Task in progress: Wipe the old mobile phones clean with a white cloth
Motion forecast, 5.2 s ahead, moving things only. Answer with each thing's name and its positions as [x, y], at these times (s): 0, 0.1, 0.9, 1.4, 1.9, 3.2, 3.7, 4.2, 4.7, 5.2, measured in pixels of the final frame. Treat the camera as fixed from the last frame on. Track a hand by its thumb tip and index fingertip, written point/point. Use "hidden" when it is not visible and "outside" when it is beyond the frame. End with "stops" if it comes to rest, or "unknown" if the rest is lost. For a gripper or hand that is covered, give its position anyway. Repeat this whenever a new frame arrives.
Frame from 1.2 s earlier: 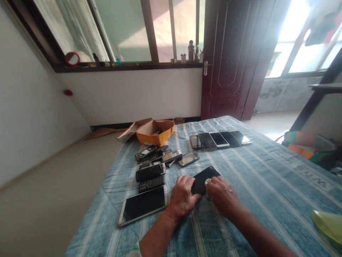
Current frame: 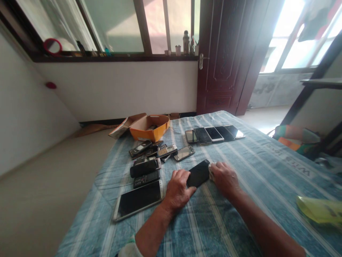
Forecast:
black smartphone: [197, 175] [197, 174] [200, 173] [200, 173] [197, 175] [198, 173] [203, 171] stops
white cloth: [212, 171] [200, 171] [194, 174] [204, 168] [202, 168] [202, 171] [195, 177] [199, 173] [197, 176] [195, 178]
left hand: [193, 188]/[193, 177] [192, 187]/[193, 178] [192, 186]/[193, 177] [193, 185]/[193, 172] [194, 186]/[192, 174] [198, 185]/[195, 171] [197, 186]/[196, 171] [199, 184]/[196, 175] [198, 188]/[196, 173] [197, 190]/[194, 171]
right hand: [213, 171]/[211, 172] [202, 177]/[201, 179] [195, 179]/[190, 176] [193, 178]/[189, 177] [202, 170]/[197, 168] [208, 179]/[200, 174] [201, 184]/[194, 182] [204, 182]/[201, 180] [200, 184]/[202, 186] [198, 187]/[201, 189]

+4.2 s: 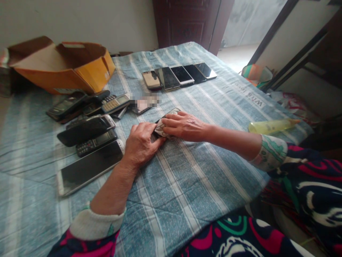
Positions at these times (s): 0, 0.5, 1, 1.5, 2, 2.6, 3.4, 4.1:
white cloth: [162, 126] [161, 129] [158, 132] [157, 134] [156, 135] [154, 135] [164, 125] [172, 124]
left hand: [164, 137]/[160, 128] [164, 141]/[159, 127] [163, 143]/[157, 126] [162, 144]/[155, 127] [162, 145]/[154, 126] [159, 145]/[155, 127] stops
right hand: [168, 134]/[165, 133] [165, 136]/[168, 138] [163, 140]/[167, 141] [162, 141]/[166, 143] [159, 143]/[164, 145] [157, 139]/[157, 142] [169, 129]/[168, 133] [175, 131]/[172, 134]

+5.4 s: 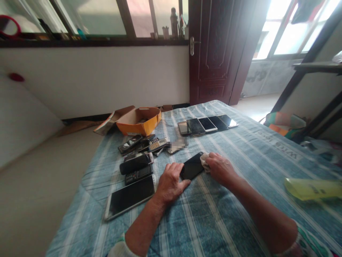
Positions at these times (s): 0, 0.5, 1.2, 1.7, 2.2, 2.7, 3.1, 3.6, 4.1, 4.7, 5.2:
white cloth: [205, 161] [200, 162] [201, 158] [200, 157] [201, 160] [203, 155] [201, 154] [191, 161] [191, 161] [203, 159] [208, 159]
left hand: [188, 181]/[186, 168] [188, 182]/[186, 168] [187, 182]/[186, 168] [186, 181]/[187, 167] [187, 184]/[186, 166] [191, 178]/[188, 164] [191, 177]/[189, 165] [193, 178]/[189, 163] [193, 178]/[190, 162] [193, 177]/[190, 159] [191, 177]/[186, 162]
right hand: [209, 163]/[207, 166] [204, 167]/[202, 172] [206, 161]/[203, 165] [205, 161]/[202, 166] [206, 162]/[203, 164] [208, 157]/[205, 158] [207, 155]/[204, 157] [196, 160]/[192, 162] [196, 159]/[191, 161] [202, 158]/[200, 160] [210, 155]/[210, 157]

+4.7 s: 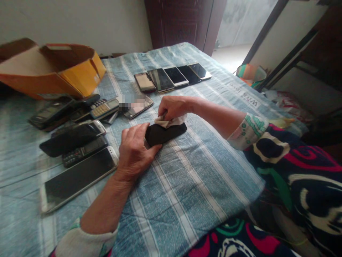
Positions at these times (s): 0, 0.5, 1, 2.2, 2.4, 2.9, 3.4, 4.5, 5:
black smartphone: [164, 133] [159, 131] stops
white cloth: [170, 121] [176, 121] [172, 123] [167, 122] [164, 119] [165, 116] [166, 116] [169, 124] [166, 125]
left hand: [159, 143]/[152, 124] [158, 143]/[149, 128] [156, 143]/[146, 130] [154, 146]/[149, 132] [153, 145]/[149, 133] [157, 142]/[149, 131] [158, 141]/[153, 131] stops
right hand: [168, 120]/[166, 123] [177, 116]/[178, 119] [175, 122]/[174, 124] [172, 122]/[169, 124] [168, 120]/[162, 119] [174, 124]/[165, 123] [173, 124]/[165, 127] [175, 133]/[165, 130] [171, 133]/[162, 131]

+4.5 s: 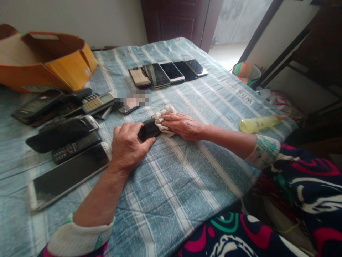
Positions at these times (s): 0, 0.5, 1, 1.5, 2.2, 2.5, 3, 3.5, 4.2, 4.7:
white cloth: [165, 120] [161, 121] [157, 121] [162, 123] [152, 117] [162, 122] [160, 122] [153, 116] [158, 124] [159, 124]
left hand: [154, 139]/[148, 128] [154, 138]/[149, 128] [154, 138]/[150, 129] [154, 138]/[150, 129] [154, 138]/[151, 129] [154, 138]/[149, 129] [154, 138]/[147, 129] [152, 137]/[144, 129] [152, 144]/[142, 132] [151, 147]/[143, 136]
right hand: [171, 129]/[160, 127] [166, 129]/[157, 127] [159, 129]/[152, 127] [166, 135]/[158, 130] [152, 125]/[144, 123] [166, 132]/[158, 127] [161, 130]/[153, 125] [150, 122]/[144, 118] [161, 130]/[152, 123] [162, 127]/[153, 122]

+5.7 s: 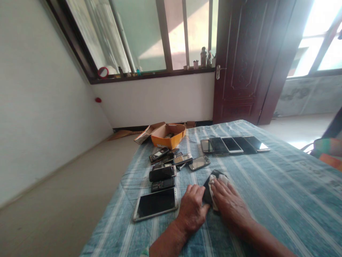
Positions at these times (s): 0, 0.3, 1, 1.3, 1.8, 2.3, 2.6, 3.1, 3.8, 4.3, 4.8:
black smartphone: [211, 186] [212, 186] [213, 185] [215, 184] [214, 184] [214, 181] [213, 181] [211, 191] [204, 191] [207, 191] [206, 187]
white cloth: [215, 188] [215, 189] [217, 185] [222, 181] [220, 182] [219, 187] [215, 186] [221, 189] [214, 192] [219, 188] [215, 183]
left hand: [205, 205]/[207, 197] [204, 205]/[207, 196] [206, 204]/[210, 196] [210, 208]/[213, 196] [208, 189]/[210, 181] [213, 181]/[215, 170] [212, 179]/[216, 173] [208, 186]/[206, 182] [203, 206]/[200, 192] [207, 203]/[201, 189] [206, 198]/[202, 194]
right hand: [221, 199]/[210, 187] [218, 198]/[209, 187] [219, 193]/[211, 183] [223, 189]/[216, 179] [222, 188]/[215, 180] [220, 200]/[211, 188] [215, 200]/[206, 188] [223, 199]/[214, 186] [216, 209]/[207, 193] [222, 197]/[214, 184] [216, 188]/[210, 178]

